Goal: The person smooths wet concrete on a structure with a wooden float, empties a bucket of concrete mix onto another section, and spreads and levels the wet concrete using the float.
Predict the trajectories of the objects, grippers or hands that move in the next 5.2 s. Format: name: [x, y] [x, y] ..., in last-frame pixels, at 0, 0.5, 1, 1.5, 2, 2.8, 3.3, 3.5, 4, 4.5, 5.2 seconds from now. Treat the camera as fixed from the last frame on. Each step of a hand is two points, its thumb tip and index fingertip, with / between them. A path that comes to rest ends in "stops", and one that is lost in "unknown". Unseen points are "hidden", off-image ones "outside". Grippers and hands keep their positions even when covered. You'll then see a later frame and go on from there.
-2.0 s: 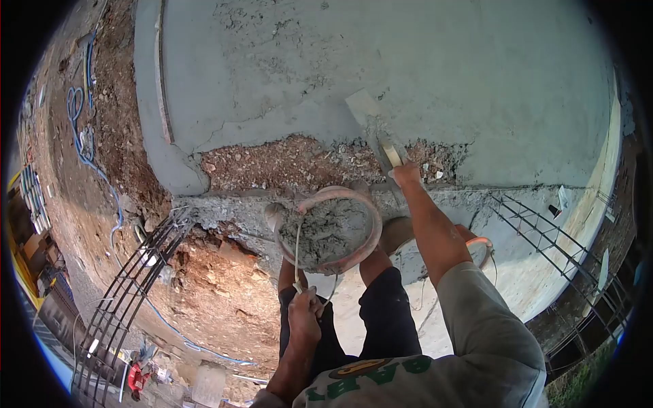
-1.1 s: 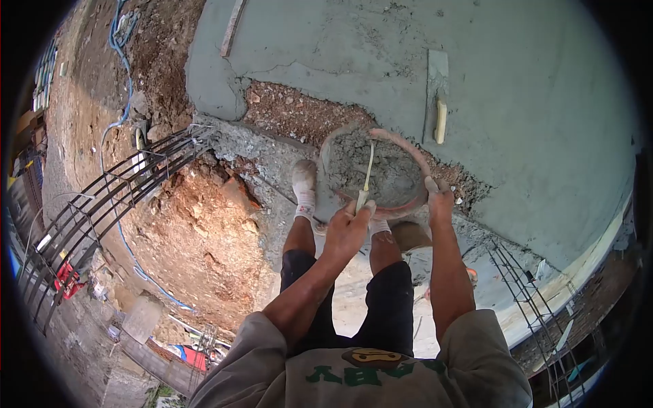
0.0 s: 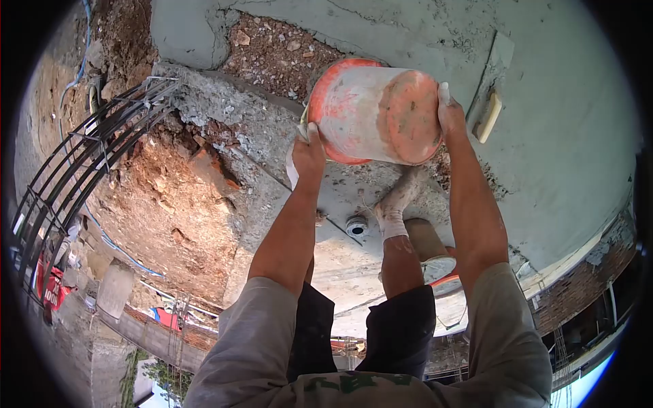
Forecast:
cement-stained orange bucket with pale handle: [373, 113] [445, 180] [489, 236] [454, 290] [188, 309] [193, 235] [192, 243] stops
left hand: [310, 125]/[310, 132] [382, 164]/[367, 172] [426, 337]/[389, 311] unknown
right hand: [442, 83]/[433, 95] [530, 204]/[506, 197] [562, 280]/[542, 247] [522, 333]/[500, 319] [517, 375]/[514, 361] outside outside outside outside [413, 381]/[407, 374] outside

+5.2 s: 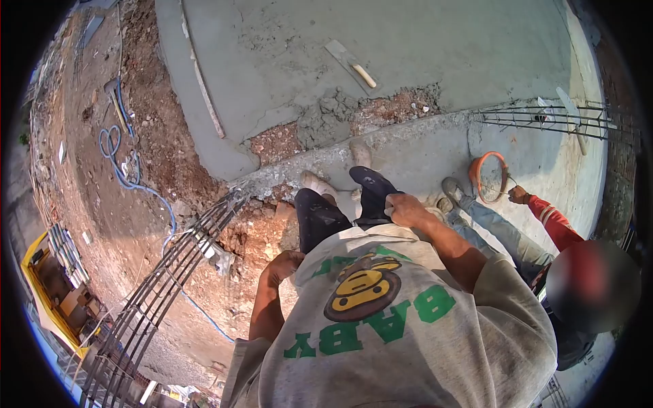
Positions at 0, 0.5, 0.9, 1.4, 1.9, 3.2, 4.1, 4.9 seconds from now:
long concrete float with wooden handle: [351, 66] [351, 66] [352, 64] [347, 98] [296, 128] [285, 139] [279, 147] [265, 157]
left hand: [305, 267]/[312, 264] [290, 241]/[293, 246] [263, 178]/[266, 179] [277, 165]/[281, 169] [291, 164]/[294, 168] [261, 166]/[265, 171] [256, 170]/[248, 171] [256, 168]/[247, 171]
right hand: [389, 212]/[388, 209] [358, 128]/[363, 129] [357, 74]/[367, 68] [366, 106]/[364, 98] [308, 134]/[305, 127] [297, 142]/[295, 137] [292, 149]/[291, 141] [270, 158]/[274, 150]

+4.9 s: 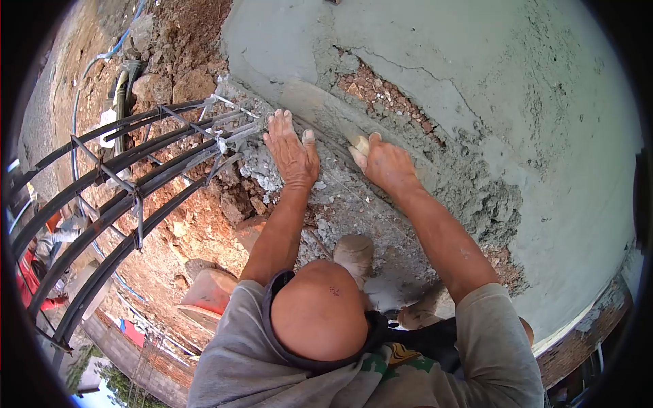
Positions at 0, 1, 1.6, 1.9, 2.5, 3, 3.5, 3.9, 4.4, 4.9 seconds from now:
long concrete float with wooden handle: [347, 131] [421, 117] [406, 156] [424, 146] [524, 216] [530, 188] [491, 227] [477, 238] [505, 270] [484, 263]
left hand: [311, 131]/[287, 112] [311, 132]/[289, 112] [315, 133]/[293, 113] [315, 135]/[295, 115] [319, 135]/[298, 115] [316, 131]/[295, 111] [352, 204]/[318, 171] [333, 221]/[303, 198] [332, 216]/[302, 192] [355, 209]/[330, 185]
right hand: [358, 152]/[378, 146] [430, 155]/[450, 154] [428, 188]/[438, 176] [435, 179]/[445, 169] [521, 229]/[517, 232] [535, 226]/[541, 216] [495, 253]/[499, 244] [482, 260]/[483, 255] [503, 292]/[512, 283] [485, 291]/[491, 281]

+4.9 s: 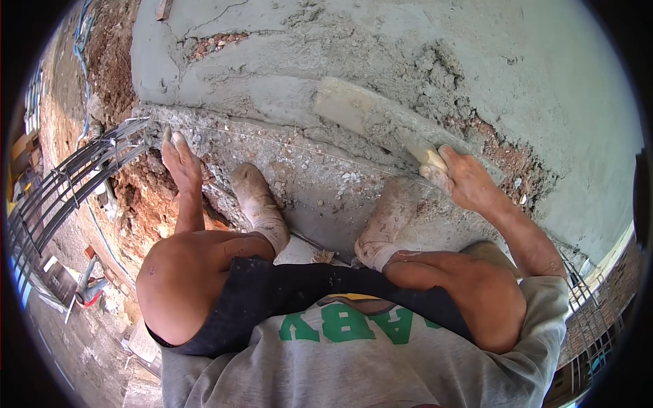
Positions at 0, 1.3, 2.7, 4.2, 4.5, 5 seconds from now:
long concrete float with wooden handle: [403, 131] [393, 145] [454, 68] [288, 21] [216, 42] [241, 90]
left hand: [177, 135]/[168, 129] [169, 130]/[162, 125] [187, 115]/[179, 108] [176, 96]/[168, 85] [174, 98]/[164, 87] [173, 99]/[157, 90]
right hand: [427, 174]/[444, 158] [412, 172]/[430, 160] [471, 99]/[483, 100] [276, 48]/[283, 52] [213, 62]/[228, 58] [249, 100]/[266, 82]

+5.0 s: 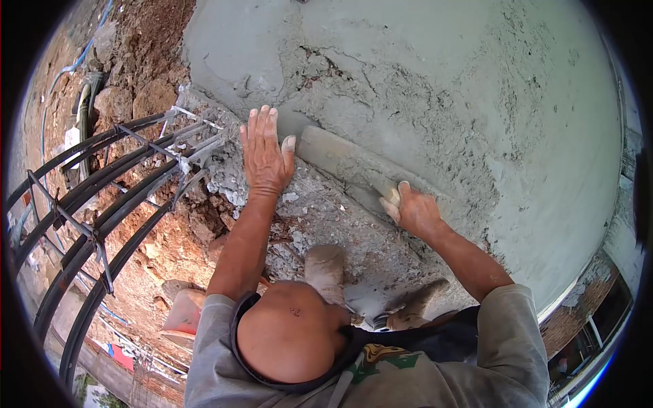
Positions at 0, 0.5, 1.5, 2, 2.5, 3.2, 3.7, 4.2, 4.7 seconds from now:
long concrete float with wooden handle: [372, 175] [424, 105] [373, 175] [401, 89] [466, 141] [367, 180] [327, 151] [351, 167] [403, 107]
right hand: [385, 198]/[405, 189] [431, 133]/[450, 138] [381, 200]/[400, 196] [416, 113]/[434, 112] [474, 146]/[467, 158] [389, 211]/[406, 202] [345, 176]/[364, 171] [369, 194]/[388, 187] [415, 132]/[434, 136]

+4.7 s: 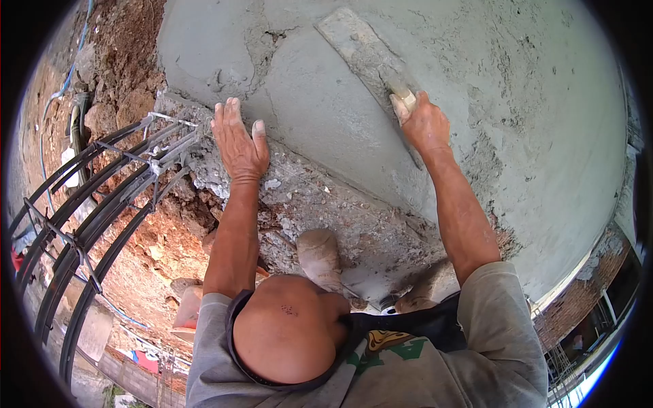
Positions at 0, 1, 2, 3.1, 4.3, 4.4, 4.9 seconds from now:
long concrete float with wooden handle: [380, 76] [383, 60] [496, 130] [439, 22] [521, 61] [503, 40] [462, 37]
right hand: [396, 102]/[418, 103] [388, 74]/[394, 88] [496, 139]/[497, 154] [449, 46]/[455, 45] [529, 66]/[525, 68] [511, 47]/[513, 54] [471, 64]/[478, 65]

